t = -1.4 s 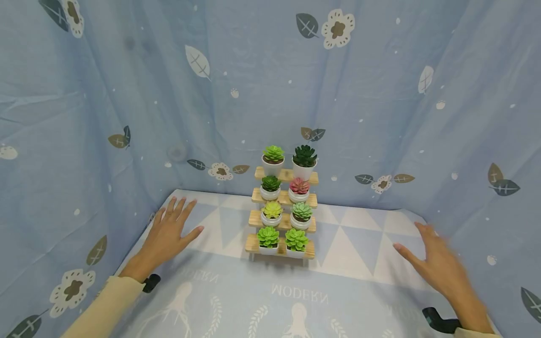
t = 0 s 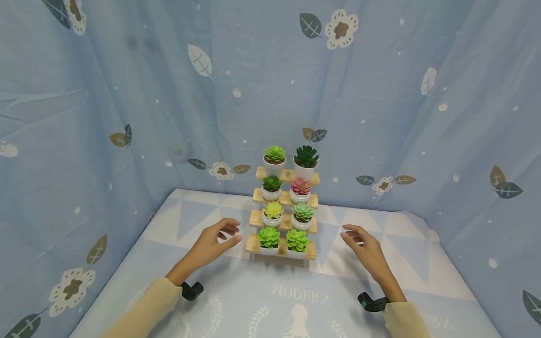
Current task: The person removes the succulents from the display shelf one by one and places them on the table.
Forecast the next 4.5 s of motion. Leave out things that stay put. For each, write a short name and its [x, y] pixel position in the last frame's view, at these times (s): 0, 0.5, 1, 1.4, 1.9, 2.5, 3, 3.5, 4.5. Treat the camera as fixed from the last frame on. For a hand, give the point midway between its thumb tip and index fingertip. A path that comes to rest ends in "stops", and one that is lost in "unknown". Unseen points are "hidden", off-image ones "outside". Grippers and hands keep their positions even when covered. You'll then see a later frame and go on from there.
green succulent in square white pot: [270, 240] [270, 240] [270, 240] [270, 240] [269, 240] [268, 240] [258, 235] [237, 223] [207, 210]
left hand: [239, 231] [253, 237] [261, 240] [262, 240] [265, 240] [265, 240] [253, 234] [232, 222] [202, 209]
right hand: [340, 230] [321, 224] [315, 225] [314, 222] stops

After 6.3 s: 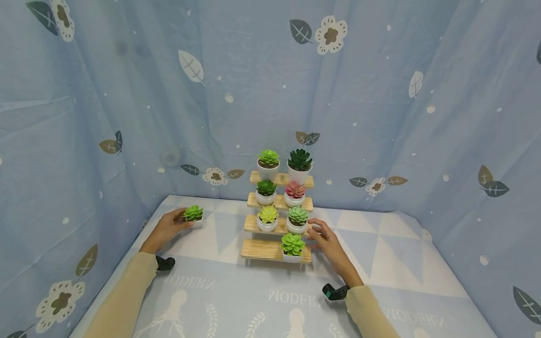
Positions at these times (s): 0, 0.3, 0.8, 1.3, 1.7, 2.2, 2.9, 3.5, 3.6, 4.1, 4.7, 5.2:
green succulent in square white pot: [292, 247] [292, 247] [292, 247] [292, 247] [292, 247] [292, 247] [292, 247] [292, 247] [292, 247] [294, 248] [292, 249] [279, 246]
left hand: [188, 215] [187, 215] [187, 210] [213, 218] [236, 235] [257, 247] [275, 252] [283, 249] [284, 248] [286, 249] [285, 248] [271, 246]

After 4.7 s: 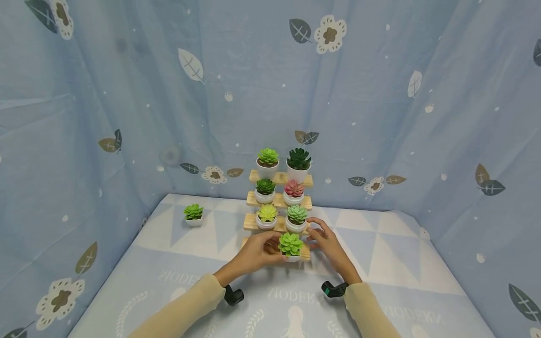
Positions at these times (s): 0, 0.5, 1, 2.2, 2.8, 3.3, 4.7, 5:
green succulent in square white pot: [291, 247] [278, 244] [259, 238] [226, 218] [218, 215] stops
left hand: [284, 247] [270, 244] [251, 237] [218, 218] [211, 214] stops

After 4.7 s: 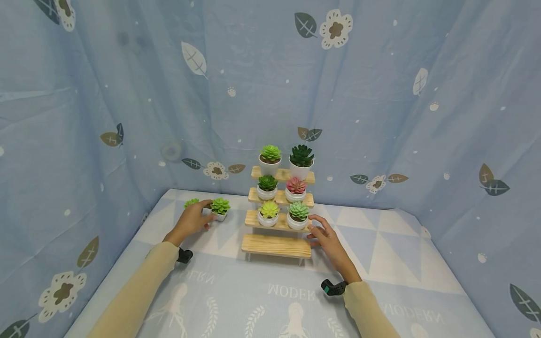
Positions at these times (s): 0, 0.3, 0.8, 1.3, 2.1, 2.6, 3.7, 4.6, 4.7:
left hand: [211, 209] [211, 211] [207, 208] [213, 201] [242, 209] [253, 215] [261, 216] [267, 214] [267, 214]

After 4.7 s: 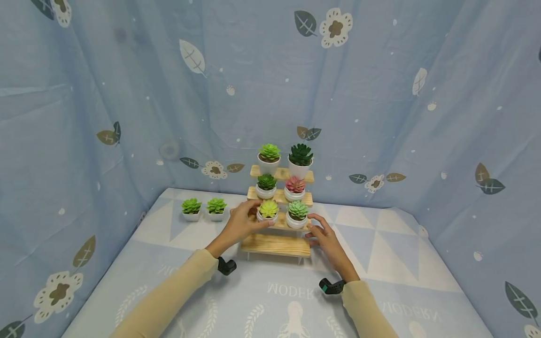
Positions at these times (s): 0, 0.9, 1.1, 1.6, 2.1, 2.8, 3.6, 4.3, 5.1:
yellow-green succulent in round white pot: [268, 212] [260, 212] [256, 212] [242, 212] [224, 213] [205, 217] [190, 223] [185, 227] [185, 230]
left hand: [266, 213] [259, 210] [255, 210] [240, 211] [223, 212] [203, 215] [187, 221] [183, 225] [182, 228]

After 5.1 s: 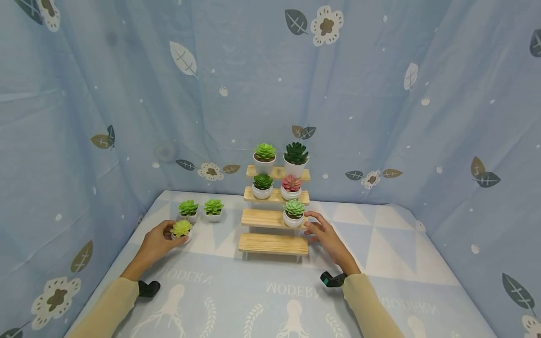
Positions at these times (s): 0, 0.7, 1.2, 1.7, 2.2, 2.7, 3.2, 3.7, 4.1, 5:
left hand: [179, 230] [178, 220] [194, 208] [226, 206] [255, 210] [271, 213] [285, 215] [290, 215] stops

